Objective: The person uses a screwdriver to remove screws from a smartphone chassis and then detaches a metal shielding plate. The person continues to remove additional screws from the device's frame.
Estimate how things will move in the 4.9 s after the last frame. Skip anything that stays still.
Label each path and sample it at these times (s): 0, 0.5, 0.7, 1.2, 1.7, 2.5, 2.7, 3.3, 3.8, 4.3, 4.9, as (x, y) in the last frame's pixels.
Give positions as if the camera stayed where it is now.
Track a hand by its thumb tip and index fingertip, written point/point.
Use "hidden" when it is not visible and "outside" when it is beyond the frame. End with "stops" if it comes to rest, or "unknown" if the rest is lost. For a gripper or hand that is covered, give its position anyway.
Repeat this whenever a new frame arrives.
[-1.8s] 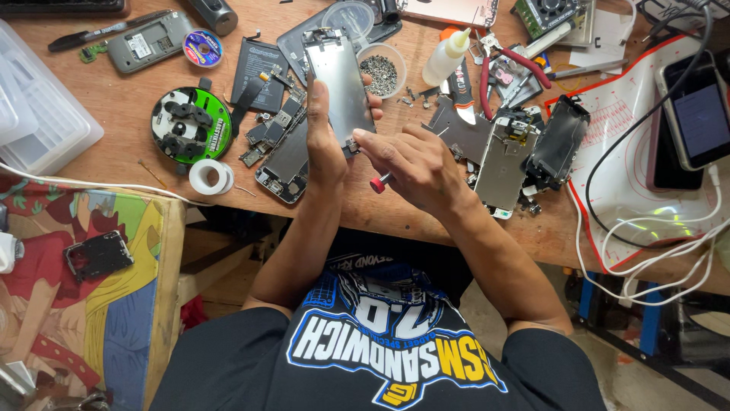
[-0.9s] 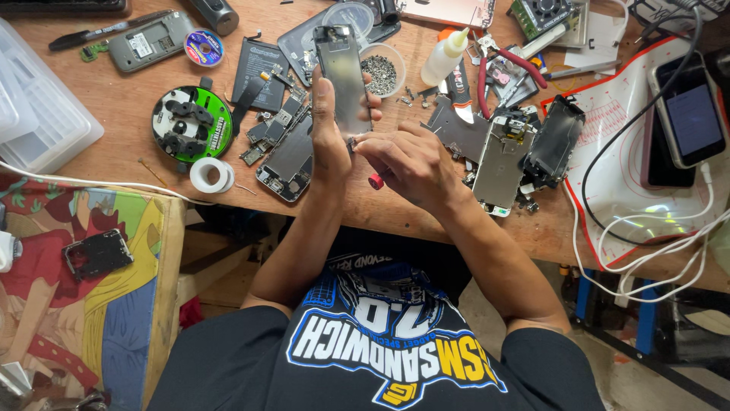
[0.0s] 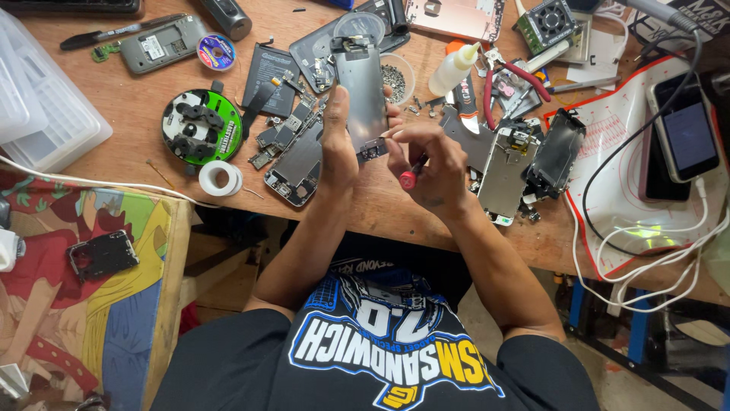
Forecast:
phone display assembly: (360, 96) (366, 98) (366, 96) (373, 98) (359, 70) (362, 56) (364, 57) (361, 57) (359, 56) (356, 55) (348, 52)
red-capped precision screwdriver: (414, 172) (471, 135) (493, 123) (493, 146) (494, 108) (444, 118) (442, 120) (437, 117) (433, 115) (431, 114) (479, 96)
metal shielding plate: (362, 97) (368, 100) (367, 99) (374, 100) (361, 71) (364, 59) (365, 60) (362, 59) (361, 58) (357, 57) (349, 52)
left hand: (333, 91)/(372, 82) (336, 92)/(388, 87) (338, 91)/(390, 86) (341, 89)/(395, 83) (324, 49)/(377, 39) (324, 50)/(383, 47) (327, 50)/(386, 48) (328, 53)/(383, 51) (326, 51)/(379, 46) (323, 45)/(379, 39) (314, 45)/(367, 35)
right hand: (388, 138)/(400, 132) (438, 121)/(429, 110) (450, 120)/(443, 107) (486, 148)/(485, 136) (484, 102)/(459, 84) (430, 122)/(466, 105) (429, 125)/(464, 107) (420, 115)/(460, 103) (425, 124)/(454, 100) (420, 120)/(465, 75) (475, 94)/(521, 53)

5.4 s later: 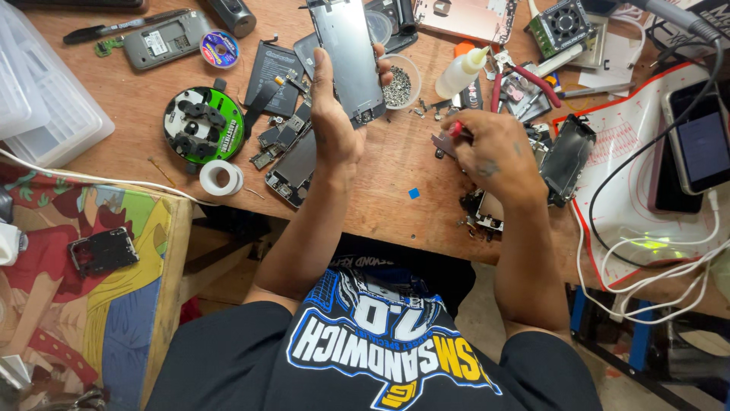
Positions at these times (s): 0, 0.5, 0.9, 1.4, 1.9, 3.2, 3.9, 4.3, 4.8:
phone display assembly: (348, 59) (350, 61) (355, 61) (370, 69) (380, 69) (369, 73) stops
red-capped precision screwdriver: (454, 134) (442, 135) (466, 113) (444, 150) (422, 157) (430, 146) (431, 143) (428, 146) (434, 141)
metal shielding plate: (349, 59) (351, 61) (356, 62) (371, 70) (381, 71) (373, 73) stops
left hand: (313, 43)/(367, 30) (316, 47)/(368, 34) (314, 53)/(379, 46) (331, 57)/(397, 59) (348, 68)/(405, 66) (373, 102)/(379, 56) (374, 103)/(372, 56) (363, 97)/(377, 57) (375, 106)/(378, 61)
right hand: (452, 131)/(444, 120) (446, 140)/(442, 132) (449, 102)/(452, 101) (405, 127)/(412, 115) (386, 144)/(390, 130) (394, 133)/(396, 130) (394, 134)/(396, 131) (396, 131)/(399, 126) (394, 137)/(400, 138)

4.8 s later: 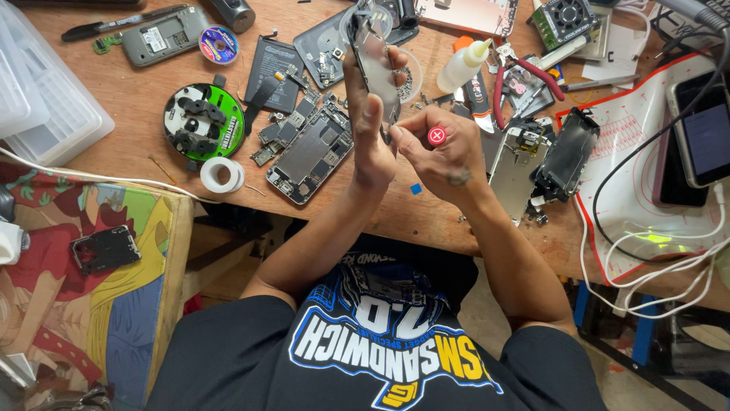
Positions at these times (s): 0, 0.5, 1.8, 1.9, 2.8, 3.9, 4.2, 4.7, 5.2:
phone display assembly: (373, 71) (370, 76) (362, 66) (362, 65) (368, 65) (374, 68) (366, 67) (342, 65) (346, 67)
red-capped precision screwdriver: (437, 137) (432, 134) (432, 147) (431, 148) (422, 153) (424, 157) (426, 156) (450, 135) (447, 136)
metal shielding plate: (376, 72) (374, 78) (363, 67) (363, 67) (369, 65) (375, 69) (367, 68) (345, 66) (349, 68)
left hand: (376, 103)/(380, 55) (381, 128)/(363, 54) (373, 70)/(386, 45) (373, 71)/(384, 47) (380, 72)/(388, 44) (388, 82)/(396, 54) (383, 81)/(385, 52) (355, 71)/(358, 49) (346, 74)/(365, 47)
right hand: (396, 133)/(402, 134) (392, 132)/(401, 135) (414, 115)/(410, 131) (412, 116)/(409, 139) (419, 121)/(402, 125) (417, 123)/(417, 142) (407, 133)/(403, 136) (387, 136)/(417, 98) (396, 124)/(400, 118)

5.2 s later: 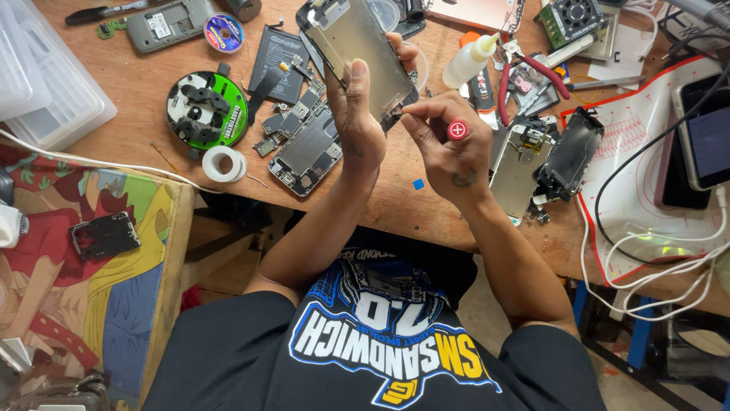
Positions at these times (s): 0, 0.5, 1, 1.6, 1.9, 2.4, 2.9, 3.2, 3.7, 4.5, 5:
phone display assembly: (357, 58) (369, 55) (370, 54) (377, 57) (374, 56) (364, 60) (353, 56) (356, 56) (390, 63) (382, 73) (381, 66)
red-capped precision screwdriver: (456, 131) (447, 123) (448, 123) (449, 120) (447, 121) (469, 116) (471, 132) (458, 140) (469, 119) (464, 136) (493, 116)
metal shielding plate: (360, 59) (373, 57) (373, 55) (380, 58) (377, 57) (366, 59) (355, 55) (358, 55) (391, 62) (384, 75) (383, 66)
small home button module: (394, 114) (399, 116) (396, 117) (399, 119) (396, 119) (410, 120) (443, 143) (440, 151) stops
left hand: (358, 65)/(377, 38) (366, 64)/(391, 47) (357, 64)/(389, 53) (363, 64)/(401, 50) (357, 62)/(397, 50) (342, 62)/(389, 45) (328, 51)/(375, 33) (330, 45)/(378, 28) (350, 53)/(415, 53) (349, 55)/(403, 62) (381, 56)/(406, 62)
right hand: (405, 119)/(410, 112) (410, 114)/(411, 119) (410, 119)/(408, 117) (407, 125)/(407, 120) (406, 127)/(409, 122) (418, 122)/(416, 116) (451, 142)/(449, 134) (451, 153)/(448, 142) (432, 106)/(430, 92) (428, 122)/(417, 106) (483, 100)/(457, 107)

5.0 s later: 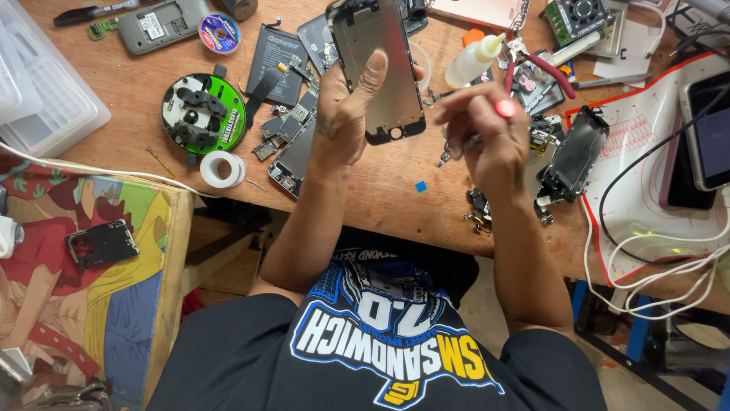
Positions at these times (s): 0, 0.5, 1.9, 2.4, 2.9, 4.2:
phone display assembly: (378, 69) (358, 66) (378, 86) (381, 86) (382, 82) (397, 91)
red-capped precision screwdriver: (493, 118) (483, 116) (443, 147) (428, 154) (418, 168) (432, 160)
metal shielding plate: (380, 69) (361, 66) (379, 86) (382, 86) (384, 82) (398, 86)
left hand: (377, 58)/(403, 64) (333, 48)/(368, 70) (338, 58)/(397, 63) (343, 66)/(402, 73) (344, 64)/(404, 79) (348, 74)/(414, 74)
right hand: (482, 102)/(455, 109) (475, 118)/(527, 97) (403, 137)/(430, 102) (389, 142)/(409, 114) (391, 148)/(401, 120) (395, 139)/(408, 111)

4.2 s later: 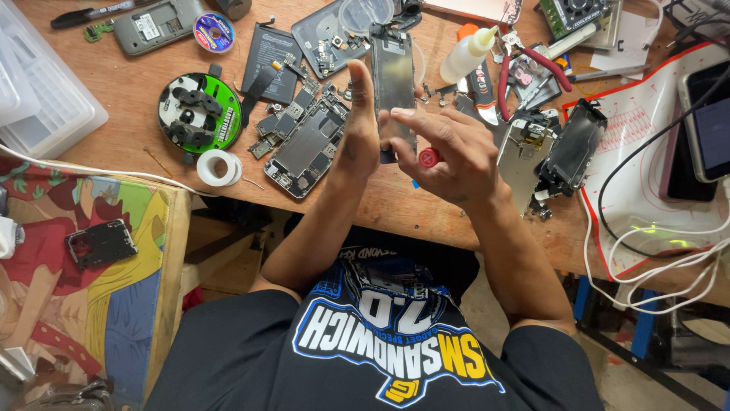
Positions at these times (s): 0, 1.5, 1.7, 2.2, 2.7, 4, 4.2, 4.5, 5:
phone display assembly: (394, 89) (387, 92) (385, 89) (379, 84) (384, 80) (381, 71) (377, 74) (379, 74) (386, 73)
red-capped precision screwdriver: (429, 158) (437, 147) (427, 155) (419, 165) (430, 161) (463, 116) (465, 115) (467, 108) (464, 119)
metal shielding plate: (395, 85) (388, 91) (386, 88) (381, 84) (391, 80) (404, 74) (406, 78) (412, 85) (426, 78)
left hand: (344, 73)/(411, 72) (346, 64)/(407, 74) (350, 62)/(400, 72) (349, 61)/(397, 76) (363, 57)/(381, 28) (368, 74)/(375, 26) (365, 71)/(381, 32) (360, 68)/(382, 31) (363, 63)/(389, 39)
right hand: (392, 138)/(403, 108) (401, 143)/(406, 117) (400, 143)/(402, 117) (402, 139)/(400, 112) (416, 128)/(410, 109) (424, 127)/(430, 90) (430, 119)/(431, 100) (417, 119)/(440, 83) (435, 102)/(447, 59)

